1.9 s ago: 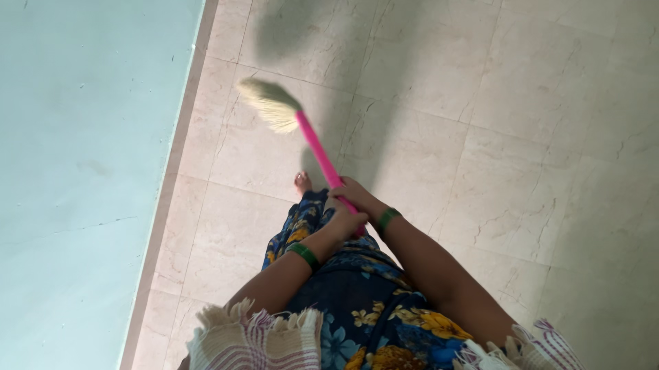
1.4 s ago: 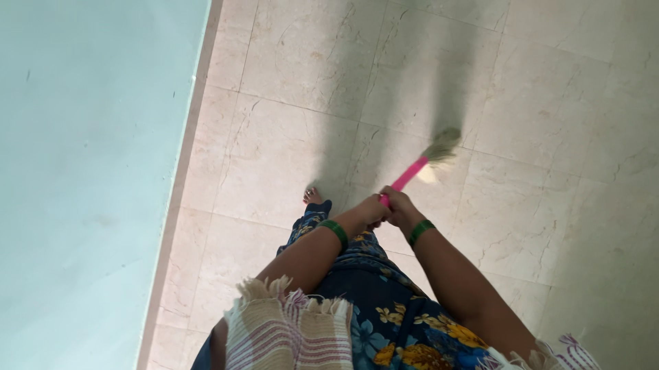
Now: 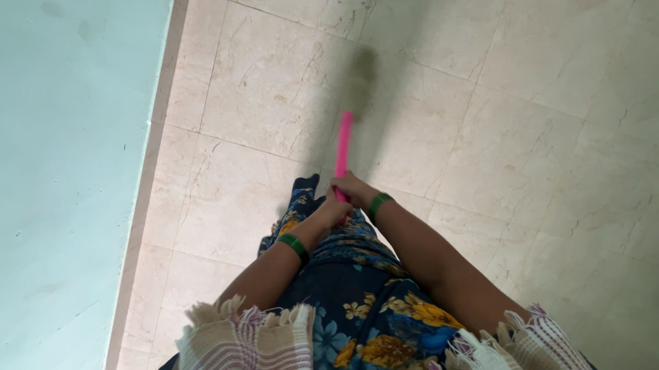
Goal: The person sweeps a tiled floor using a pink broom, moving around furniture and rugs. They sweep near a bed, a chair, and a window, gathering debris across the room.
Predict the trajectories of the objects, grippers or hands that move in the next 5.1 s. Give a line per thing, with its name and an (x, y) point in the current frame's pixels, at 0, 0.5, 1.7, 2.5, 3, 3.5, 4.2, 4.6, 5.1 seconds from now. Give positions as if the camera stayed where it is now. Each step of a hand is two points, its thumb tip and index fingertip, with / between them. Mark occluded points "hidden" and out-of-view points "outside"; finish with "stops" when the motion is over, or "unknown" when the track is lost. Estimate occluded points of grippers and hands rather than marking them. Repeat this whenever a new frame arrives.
pink-handled grass broom: (345, 132) (360, 108) (418, 102) (317, 89) (414, 139) (346, 97) (405, 135) (359, 96) (384, 97)
left hand: (355, 211)/(340, 192) (388, 205)/(375, 185) (386, 202)/(384, 183) (368, 188)/(328, 164) (387, 186)/(382, 172) (368, 178)/(365, 174) (378, 180)/(376, 171) (361, 161)/(358, 154) (380, 174)/(364, 153)
right hand: (332, 182)/(331, 183) (363, 166)/(365, 158) (381, 161)/(389, 156) (336, 156)/(339, 144) (376, 164)/(372, 170) (341, 151)/(342, 154) (371, 158)/(365, 163) (343, 140)/(341, 145) (368, 145)/(369, 145)

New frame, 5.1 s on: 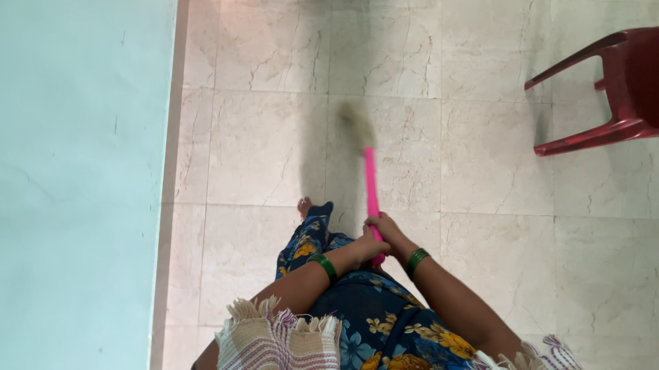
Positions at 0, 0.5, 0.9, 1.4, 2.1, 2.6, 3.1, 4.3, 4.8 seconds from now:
pink-handled grass broom: (370, 173) (362, 175) (330, 161) (398, 176) (322, 162) (411, 188) (365, 160) (345, 155) (342, 139)
left hand: (388, 249)/(366, 230) (376, 236)/(369, 232) (390, 221)/(377, 215) (379, 235)/(372, 207) (377, 236)/(355, 227) (391, 247)/(388, 232) (395, 227)/(389, 227) (391, 211)/(368, 201) (414, 187)/(376, 189)
right hand: (368, 220)/(369, 219) (355, 218)/(353, 224) (355, 205)/(354, 200) (368, 212)/(365, 215) (343, 214)/(341, 210) (380, 219)/(377, 223) (366, 205)/(367, 209) (359, 202)/(360, 205) (375, 178)/(373, 177)

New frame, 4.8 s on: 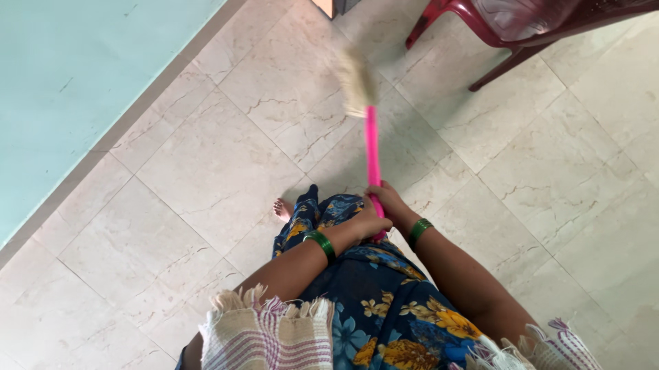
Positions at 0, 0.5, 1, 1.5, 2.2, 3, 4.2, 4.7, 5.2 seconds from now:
pink-handled grass broom: (372, 138) (366, 152) (349, 108) (379, 115) (369, 102) (305, 139) (292, 122) (378, 115) (303, 140)
left hand: (388, 225)/(360, 199) (371, 211)/(357, 195) (396, 170)/(369, 165) (389, 171)/(374, 160) (415, 166)/(394, 161) (380, 155)/(349, 168) (397, 124)/(357, 145) (417, 152)/(403, 151) (393, 143)/(355, 165)
right hand: (368, 189)/(368, 187) (353, 188)/(351, 191) (364, 149)/(364, 152) (366, 154)/(365, 156) (383, 148)/(383, 153) (342, 162)/(341, 158) (351, 137)/(343, 132) (386, 150)/(389, 155) (348, 153)/(343, 150)

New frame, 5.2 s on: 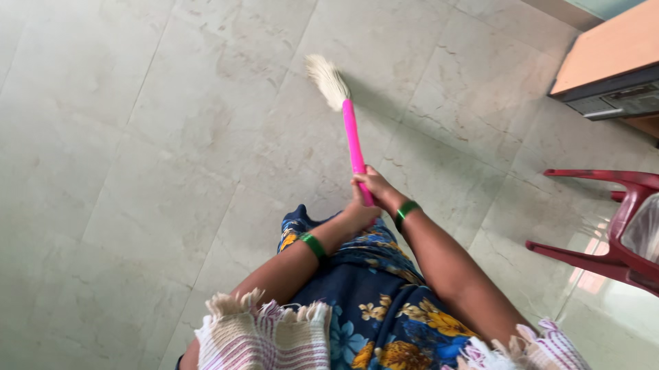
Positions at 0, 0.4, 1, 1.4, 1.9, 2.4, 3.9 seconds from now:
pink-handled grass broom: (351, 128) (413, 161) (367, 125) (406, 141) (392, 162) (358, 140) (429, 161)
left hand: (380, 213)/(346, 186) (411, 221)/(392, 198) (408, 203)/(370, 179) (426, 226)/(400, 198) (417, 234)/(382, 210) (423, 226)/(380, 204) (364, 313)/(358, 259)
right hand: (354, 176)/(354, 170) (394, 191)/(393, 192) (377, 172)/(376, 163) (404, 190)/(402, 191) (386, 207)/(386, 212) (385, 196)/(383, 196) (367, 260)/(388, 241)

